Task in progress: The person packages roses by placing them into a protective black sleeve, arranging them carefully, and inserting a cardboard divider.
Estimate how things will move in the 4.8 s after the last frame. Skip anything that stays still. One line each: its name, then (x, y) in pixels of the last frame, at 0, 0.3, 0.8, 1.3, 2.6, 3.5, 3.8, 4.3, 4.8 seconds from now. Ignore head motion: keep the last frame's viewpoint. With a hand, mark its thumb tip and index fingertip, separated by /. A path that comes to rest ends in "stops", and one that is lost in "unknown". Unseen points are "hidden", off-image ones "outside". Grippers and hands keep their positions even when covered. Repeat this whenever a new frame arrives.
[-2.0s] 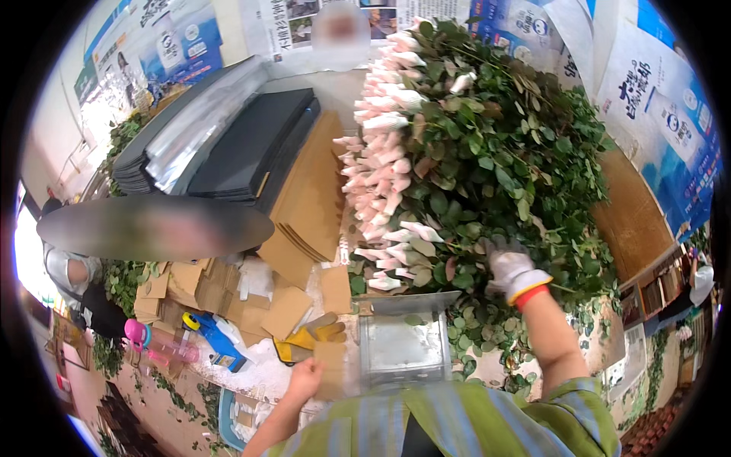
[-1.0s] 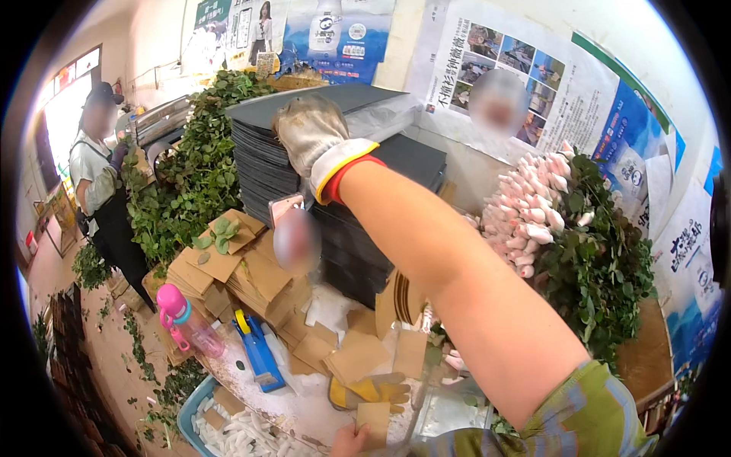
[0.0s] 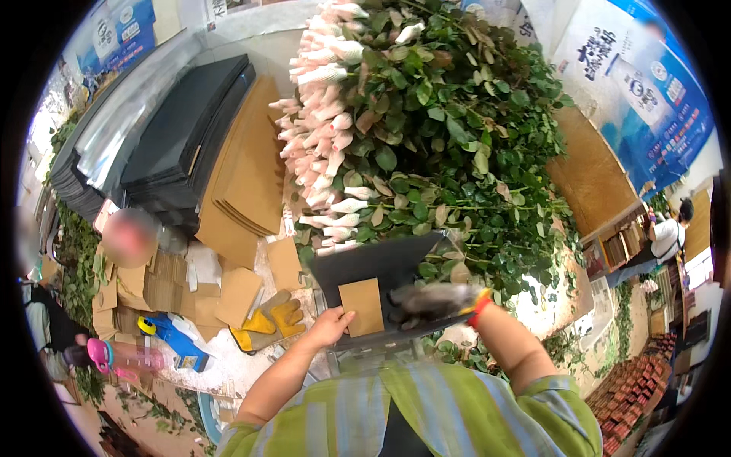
black corrugated sleeve with clear film: (388, 286) (378, 309) (374, 315) (382, 322) (374, 301) stops
small brown cardboard piece: (361, 306) (350, 304) (461, 286) (341, 295) (350, 306) (361, 331) (347, 310) stops
small bunch of pink roses: (400, 209) (400, 209) (400, 209) (400, 209) (400, 209) (418, 211) (450, 184) (389, 320) (406, 284)
left hand: (354, 315)/(354, 321) (343, 340)/(338, 315) (339, 347)/(340, 311) (342, 344)/(339, 306) (347, 343)/(354, 310) (358, 357)/(367, 315) (351, 354)/(357, 336) (341, 354)/(345, 332) (340, 355)/(353, 339)
right hand: (413, 307)/(403, 309) (369, 333)/(366, 332) (487, 299)/(489, 298) (374, 326)/(376, 332) (390, 354)/(385, 344) (454, 216)/(444, 200) (507, 235)/(510, 211) (410, 317)/(402, 299) (439, 287)/(420, 259)

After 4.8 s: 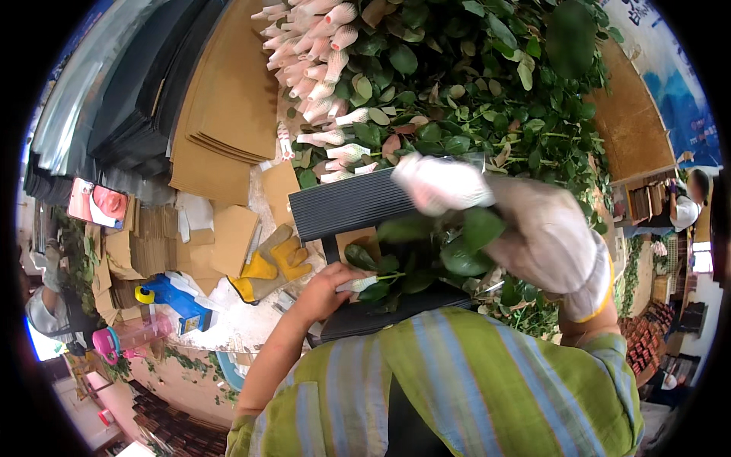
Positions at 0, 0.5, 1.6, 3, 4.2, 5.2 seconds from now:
small bunch of pink roses: (440, 240) (418, 255) (417, 252) (422, 256) (435, 257) (412, 258)
left hand: (351, 296)/(365, 277) (359, 280)/(366, 260) (357, 274)/(364, 263) (356, 293)/(358, 267) (366, 292)/(369, 270) (362, 296)/(351, 281)
right hand: (478, 233)/(454, 194) (435, 264)/(405, 248) (468, 280)/(468, 280) (490, 262)/(488, 252) (648, 222)/(654, 212) (476, 259)/(464, 247)

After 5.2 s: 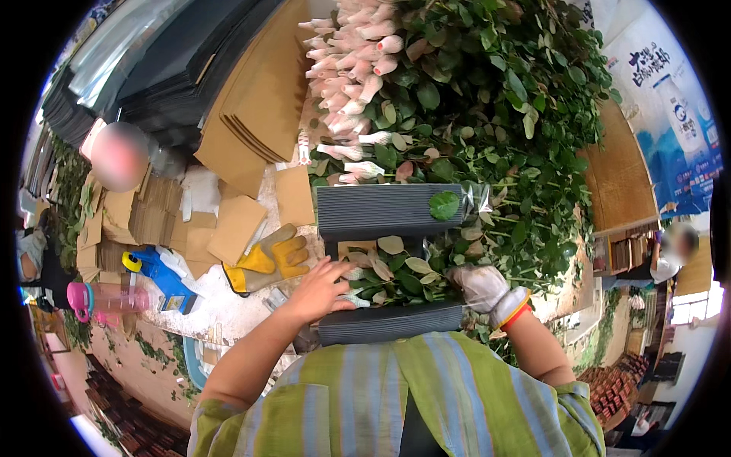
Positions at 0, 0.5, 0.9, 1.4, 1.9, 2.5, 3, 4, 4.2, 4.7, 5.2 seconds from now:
small bunch of pink roses: (402, 279) (402, 278) (386, 290) (393, 287) (406, 281) (400, 281) (388, 287) stops
single pink rose: hidden hidden hidden hidden (463, 215) (531, 184) (355, 257) (346, 249) (354, 253) (343, 256) (343, 256)
single pink rose: hidden hidden hidden hidden hidden hidden hidden hidden hidden (462, 206) (510, 146)
left hand: (351, 307)/(342, 291) (352, 309)/(345, 287) (346, 311)/(338, 294) (346, 312)/(353, 286) (340, 294)/(343, 269) (342, 293)/(344, 268) (344, 295)/(347, 269) (342, 291)/(343, 265) (345, 293)/(347, 267) (333, 291)/(339, 266) (333, 287)/(339, 264)
right hand: (462, 286)/(451, 274) (461, 283)/(450, 271) (388, 275)/(367, 257) (422, 275)/(411, 257) (482, 242)/(482, 233) (532, 230)/(532, 206) (446, 279)/(442, 263) (436, 263)/(414, 243) (441, 266)/(419, 246) (475, 234)/(473, 224) (560, 211)/(559, 189)

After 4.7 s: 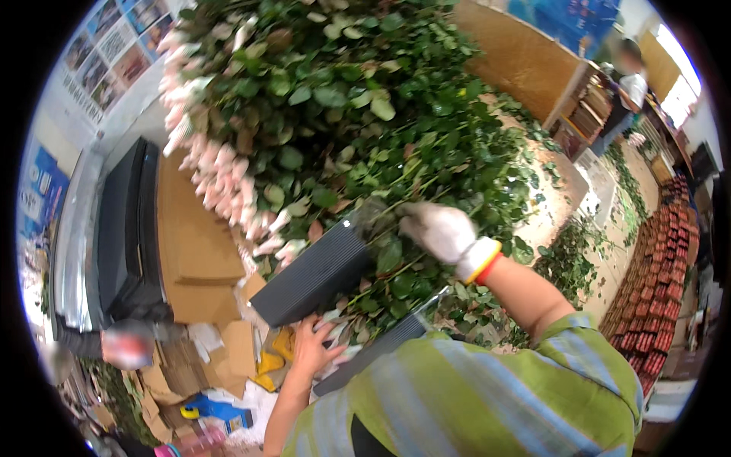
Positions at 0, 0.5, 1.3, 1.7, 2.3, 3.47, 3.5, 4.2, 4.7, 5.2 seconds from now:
small bunch of pink roses: (377, 318) (377, 318) (377, 318) (377, 318) (373, 320) (372, 317) (372, 316) (389, 304) (373, 315) (373, 320)
single pink rose: (336, 313) (336, 313) (336, 313) (341, 312) (351, 310) (336, 310) (335, 310) (325, 313) stops
single pink rose: (383, 217) (378, 138) (337, 319) (368, 305) (383, 329) (376, 332) (375, 332) (281, 149) (273, 232) (273, 232)
bunch of white bud nets: hidden hidden hidden (353, 323) (354, 326) (298, 390) (293, 390) hidden hidden hidden
left hand: (343, 348)/(333, 326) (342, 345)/(333, 325) (356, 344)/(344, 330) (361, 342)/(351, 322) (341, 321)/(337, 323) (301, 391)/(290, 376) (299, 389)/(286, 371) (362, 357)/(353, 334) (367, 358)/(353, 337) (365, 359)/(355, 341)
right hand: (410, 231)/(405, 223) (471, 149)/(455, 131) (352, 316)/(328, 304) (362, 318)/(338, 306) (379, 318)/(352, 315) (376, 321)/(351, 317) (375, 321)/(349, 317) (335, 293)/(306, 274) (375, 332)/(370, 327) (372, 333)/(382, 328)

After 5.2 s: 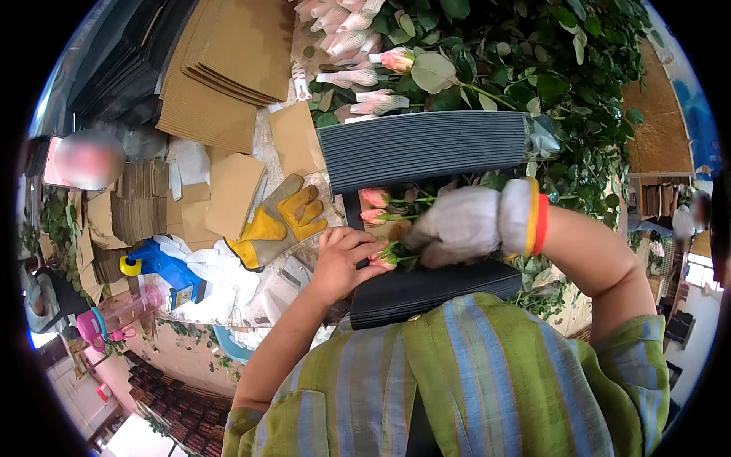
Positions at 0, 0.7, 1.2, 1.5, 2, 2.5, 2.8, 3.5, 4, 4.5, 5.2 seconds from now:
small bunch of pink roses: (420, 234) (418, 241) (413, 242) (413, 243) (421, 239) (412, 243) (416, 250) (432, 232) (420, 239) (413, 243) (403, 248)
single pink rose: (376, 198) (376, 198) (382, 203) (385, 205) (391, 210) (366, 214) (368, 215) (372, 218) hidden hidden hidden
single pink rose: (399, 59) (399, 59) (399, 59) (399, 59) (399, 59) (399, 59) (399, 59) (594, 52) (370, 197) stops
left hand: (383, 273)/(384, 247) (378, 254)/(384, 231) (374, 255)/(382, 227) (374, 256)/(380, 232) (374, 255)/(381, 230) (372, 254)/(379, 231) (376, 252)/(377, 232) (374, 238)/(378, 212) (373, 238)/(371, 214) (371, 240)/(370, 207) (368, 237)/(366, 209)
right hand: (426, 254)/(435, 252) (401, 214)/(402, 205) (404, 222)/(393, 211) (397, 221)/(381, 200) (440, 222)/(439, 214) (410, 214)/(395, 205) (419, 228)/(409, 212) (563, 106)/(570, 84) (417, 207)/(400, 190) (413, 209)/(402, 191) (393, 233)/(394, 220)

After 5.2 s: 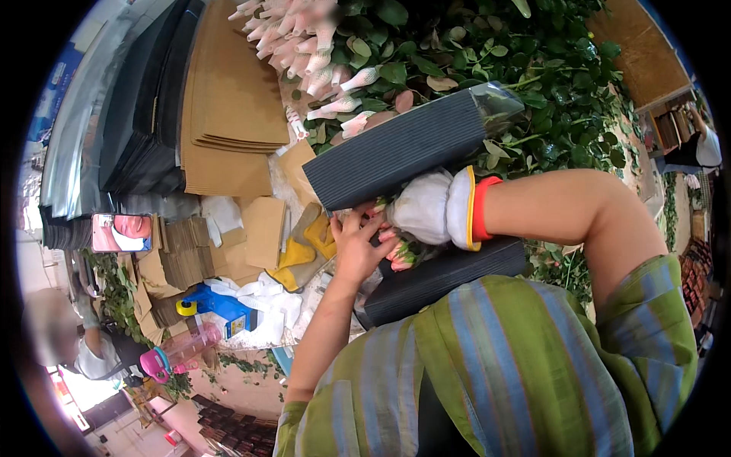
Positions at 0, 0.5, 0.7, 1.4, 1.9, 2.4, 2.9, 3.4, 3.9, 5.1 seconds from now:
small bunch of pink roses: (423, 246) (426, 243) (422, 245) (419, 234) (422, 237) (416, 230) (446, 222) (455, 201) (433, 250) hidden
black corrugated divider sheet: (135, 97) (135, 97) (135, 97) (135, 97) (135, 97) (135, 97) (135, 97) (108, 116) (325, 125) (405, 145)
left hand: (392, 243)/(383, 219) (391, 242)/(378, 217) (392, 242)/(380, 217) (399, 264)/(392, 235) (402, 260)/(394, 234) (396, 258)/(387, 234) (416, 248)/(407, 230) (417, 246)/(410, 223) (343, 226)/(363, 226) (398, 250)/(379, 226)
right hand: (405, 234)/(406, 223) (409, 224)/(402, 214) (417, 233)/(410, 224) (426, 260)/(429, 255) (428, 222)/(428, 213) (432, 221)/(427, 215) (366, 211)/(360, 181) (160, 132)/(150, 129) (472, 218)/(469, 209) (431, 234)/(398, 225)

